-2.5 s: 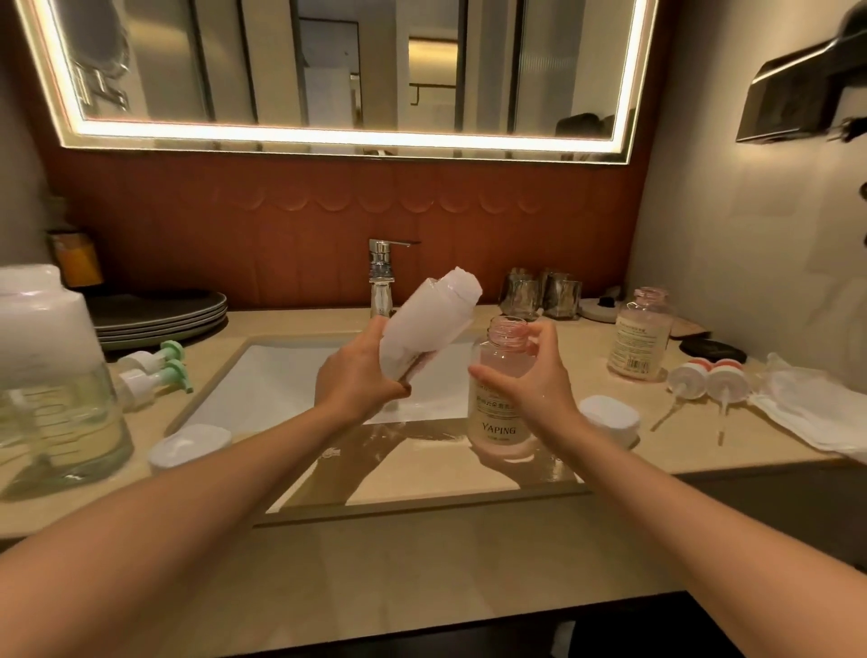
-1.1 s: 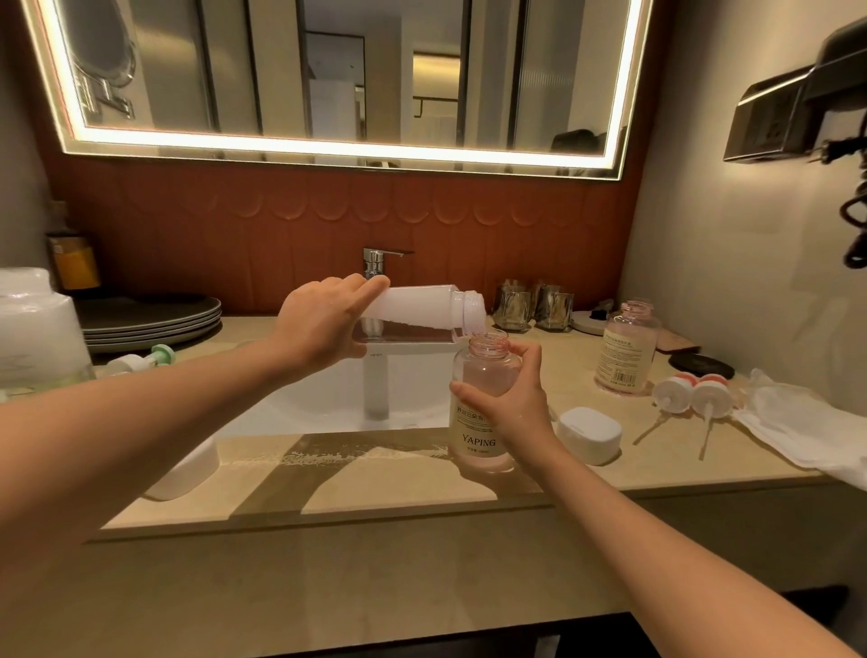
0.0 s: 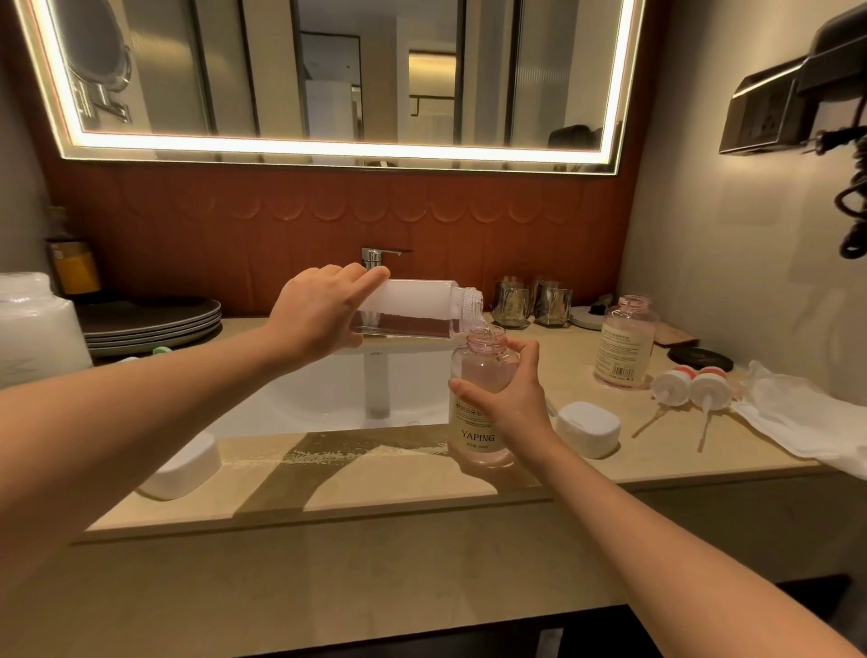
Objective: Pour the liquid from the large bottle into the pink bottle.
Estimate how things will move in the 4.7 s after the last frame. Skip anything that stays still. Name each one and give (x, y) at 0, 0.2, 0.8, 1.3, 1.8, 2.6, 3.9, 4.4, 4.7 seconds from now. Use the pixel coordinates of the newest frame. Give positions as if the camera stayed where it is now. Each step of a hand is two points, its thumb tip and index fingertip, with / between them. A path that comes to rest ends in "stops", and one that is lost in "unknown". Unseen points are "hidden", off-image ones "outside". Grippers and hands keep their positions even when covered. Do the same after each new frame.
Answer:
large clear bottle of pinkish foamy liquid: (397, 308) (396, 309) (395, 308) (395, 308) (394, 307) (393, 305) (392, 308) (434, 328) (460, 325)
pink labelled bottle: (484, 400) (483, 401) (484, 402) (485, 400) (485, 401) (485, 401) (485, 401) (548, 348) (564, 349)
left hand: (359, 335)/(378, 275) (359, 337)/(378, 276) (356, 337)/(377, 276) (353, 338)/(376, 275) (353, 341)/(375, 277) (352, 338)/(375, 276) (360, 343)/(378, 278) (436, 372)/(416, 317) (465, 362)/(441, 315)
right hand: (450, 379)/(500, 338) (450, 380)/(500, 337) (451, 379)/(501, 337) (451, 378)/(501, 338) (451, 380)/(501, 338) (451, 383)/(502, 337) (452, 385)/(499, 334) (521, 330)/(560, 298) (541, 334)/(577, 304)

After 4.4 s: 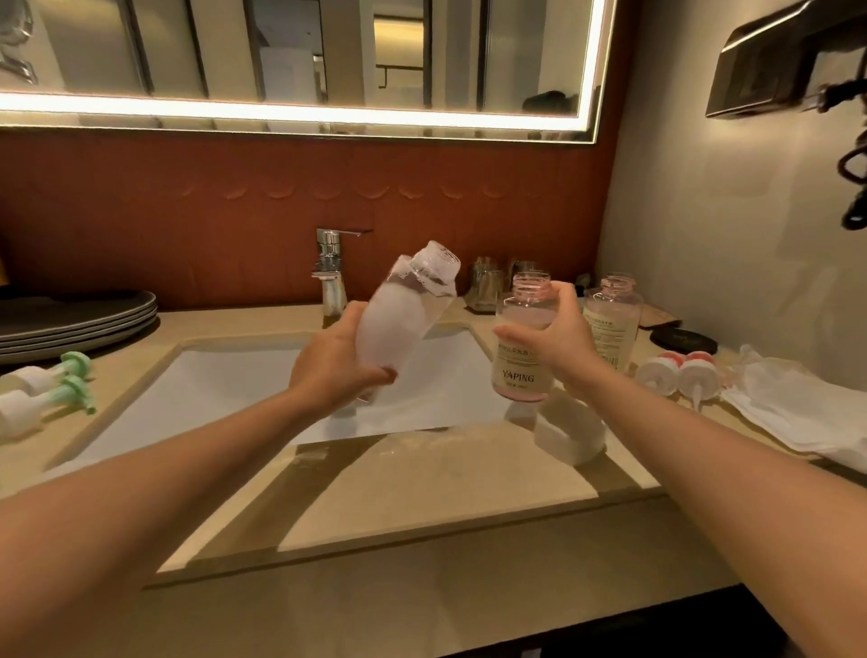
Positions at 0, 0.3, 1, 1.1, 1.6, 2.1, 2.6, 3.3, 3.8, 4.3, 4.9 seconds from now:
large clear bottle of pinkish foamy liquid: (396, 320) (427, 315) (486, 322) (485, 325) (459, 319) (361, 307) (300, 327) (286, 308) (283, 304) stops
pink labelled bottle: (526, 341) (544, 340) (543, 324) stops
pink labelled bottle: (611, 324) (611, 324) (611, 324) (611, 324) (606, 311) (474, 349) (396, 415) stops
left hand: (399, 372)/(375, 309) (434, 358)/(405, 305) (496, 361)/(466, 314) (495, 364)/(465, 316) (466, 359)/(440, 308) (362, 362)/(339, 295) (281, 377)/(276, 301) (248, 353)/(267, 269) (243, 346)/(266, 257) (244, 341)/(267, 251) (241, 339)/(269, 249)
right hand: (495, 321)/(539, 282) (518, 323)/(557, 287) (578, 317)/(652, 281) (573, 317)/(649, 281) (577, 301)/(635, 262) (441, 329)/(498, 282) (355, 396)/(412, 339) (356, 402)/(416, 341) stops

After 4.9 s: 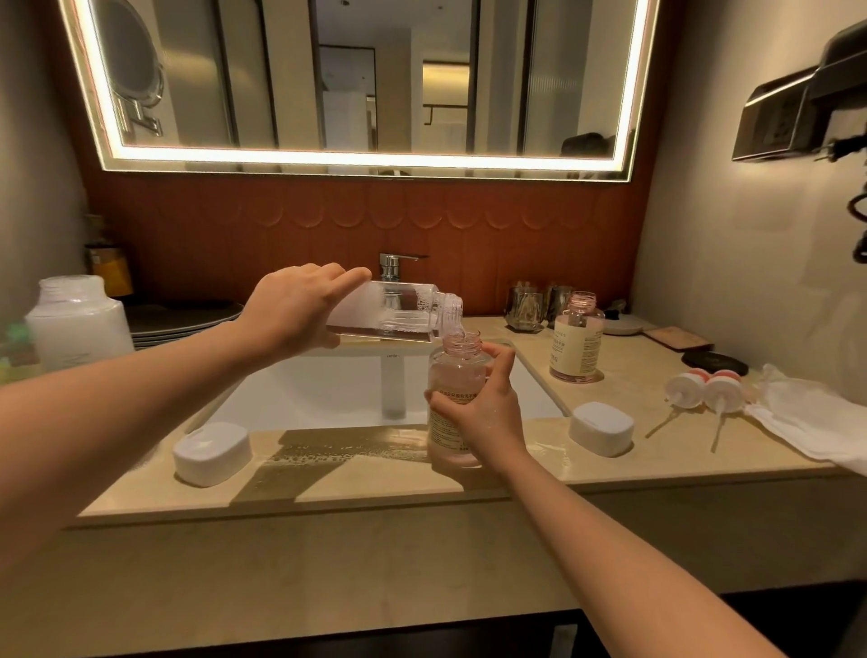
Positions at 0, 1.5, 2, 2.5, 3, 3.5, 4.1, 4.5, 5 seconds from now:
large clear bottle of pinkish foamy liquid: (373, 308) (377, 303) (377, 301) (379, 301) (380, 298) (382, 294) (385, 288) (389, 285) (394, 276)
left hand: (338, 336)/(364, 269) (342, 330)/(369, 262) (338, 327)/(368, 259) (336, 328)/(367, 259) (334, 323)/(369, 257) (330, 312)/(370, 255) (332, 301)/(375, 249) (338, 297)/(382, 245) (339, 283)/(384, 236)

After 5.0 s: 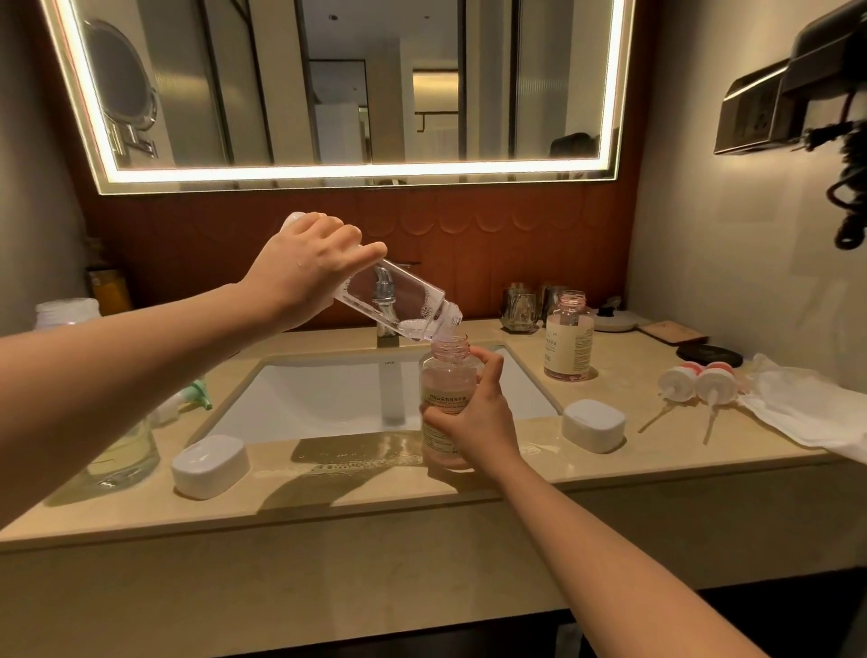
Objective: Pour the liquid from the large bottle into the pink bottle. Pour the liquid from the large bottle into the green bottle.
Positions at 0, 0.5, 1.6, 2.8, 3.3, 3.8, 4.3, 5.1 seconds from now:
large clear bottle of pinkish foamy liquid: (375, 285) (381, 273) (416, 286) (588, 325) (574, 329) (574, 329) hidden hidden
pink labelled bottle: (450, 406) (450, 405) (499, 352) (631, 337) (633, 336) hidden hidden hidden
large clear bottle of yellowish foamy liquid: (69, 317) (69, 317) (69, 317) (69, 317) (69, 317) (69, 317) (69, 317) outside
left hand: (327, 294)/(368, 246) (335, 278)/(380, 236) (390, 316)/(393, 260) (595, 360)/(559, 325) (464, 351)/(438, 322) (179, 386)/(167, 367) outside outside
right hand: (420, 409)/(465, 350) (420, 411)/(465, 349) (471, 360)/(499, 326) (645, 335)/(664, 311) (555, 321)/(562, 308) (263, 341)/(284, 325) (19, 398)/(111, 336) (30, 380)/(100, 330)

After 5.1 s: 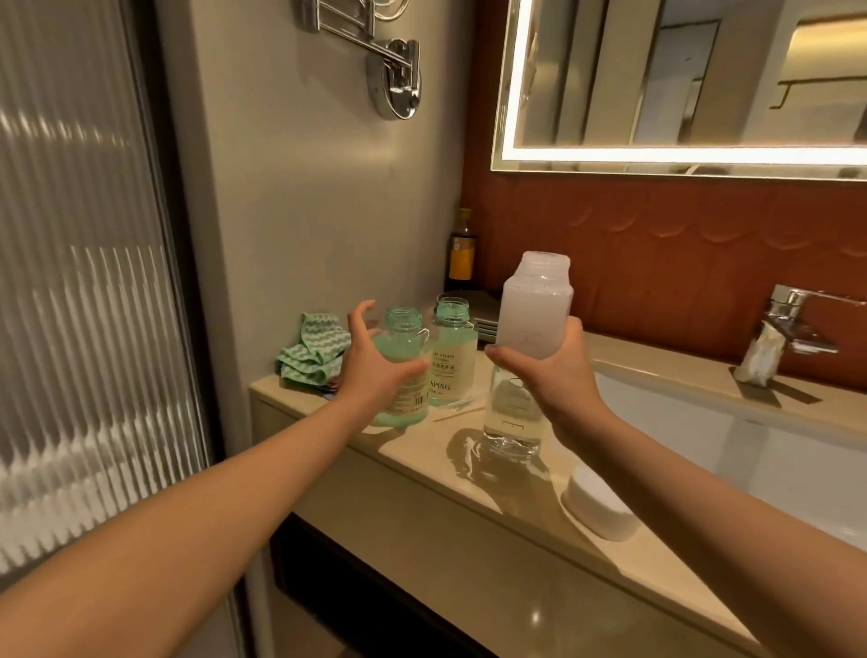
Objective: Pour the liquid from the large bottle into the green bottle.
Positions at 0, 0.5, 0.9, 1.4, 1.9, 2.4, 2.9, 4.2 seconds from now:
large clear bottle of yellowish foamy liquid: (528, 353) (604, 347) (634, 373) (637, 375) (641, 354) (646, 346) stops
green labelled bottle: (401, 369) (501, 414) (516, 418) stops
left hand: (431, 360)/(377, 299) (535, 401)/(487, 340) (550, 405)/(509, 347) (549, 417)/(507, 350) stops
right hand: (485, 348)/(535, 313) (553, 360)/(606, 302) (595, 406)/(617, 326) (594, 408)/(607, 321) (599, 391)/(596, 298) (601, 383)/(593, 291) (604, 380)/(593, 288) (608, 375)/(591, 281)

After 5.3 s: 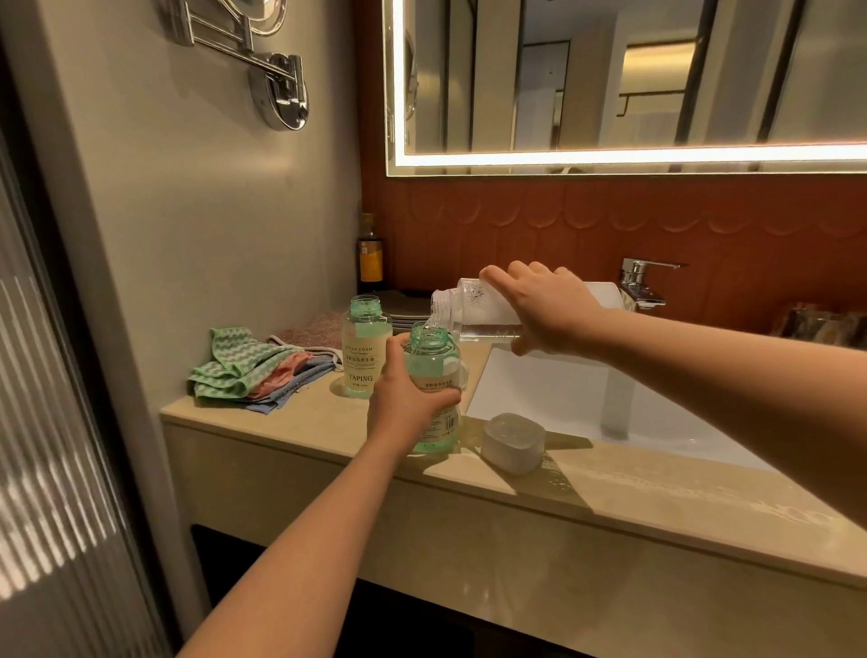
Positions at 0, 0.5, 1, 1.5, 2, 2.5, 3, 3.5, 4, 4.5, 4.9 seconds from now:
large clear bottle of yellowish foamy liquid: (526, 312) (526, 312) (525, 312) (526, 311) (526, 310) (525, 311) (510, 338) (481, 338) (478, 344) (475, 343) (486, 341)
green labelled bottle: (431, 391) (431, 390) (430, 391) (431, 390) (431, 390) (431, 391) (423, 387) (326, 369) (312, 356) stops
green labelled bottle: (366, 347) (366, 347) (366, 347) (366, 347) (366, 347) (366, 347) (366, 347) (366, 347) (366, 347) (366, 347) (394, 361)
left hand: (459, 391)/(414, 334) (458, 392)/(412, 333) (458, 392)/(412, 333) (457, 393)/(412, 334) (458, 394)/(411, 333) (457, 394)/(410, 334) (448, 391)/(402, 332) (353, 365)/(303, 318) (372, 349)/(342, 298) (409, 334)/(347, 291) (417, 355)/(371, 318)
right hand: (503, 341)/(478, 266) (501, 340)/(476, 268) (503, 340)/(478, 267) (501, 338)/(476, 266) (503, 337)/(476, 266) (503, 337)/(477, 267) (478, 367)/(486, 302) (449, 342)/(481, 298) (445, 344)/(482, 301) (444, 349)/(479, 299) (452, 347)/(490, 299)

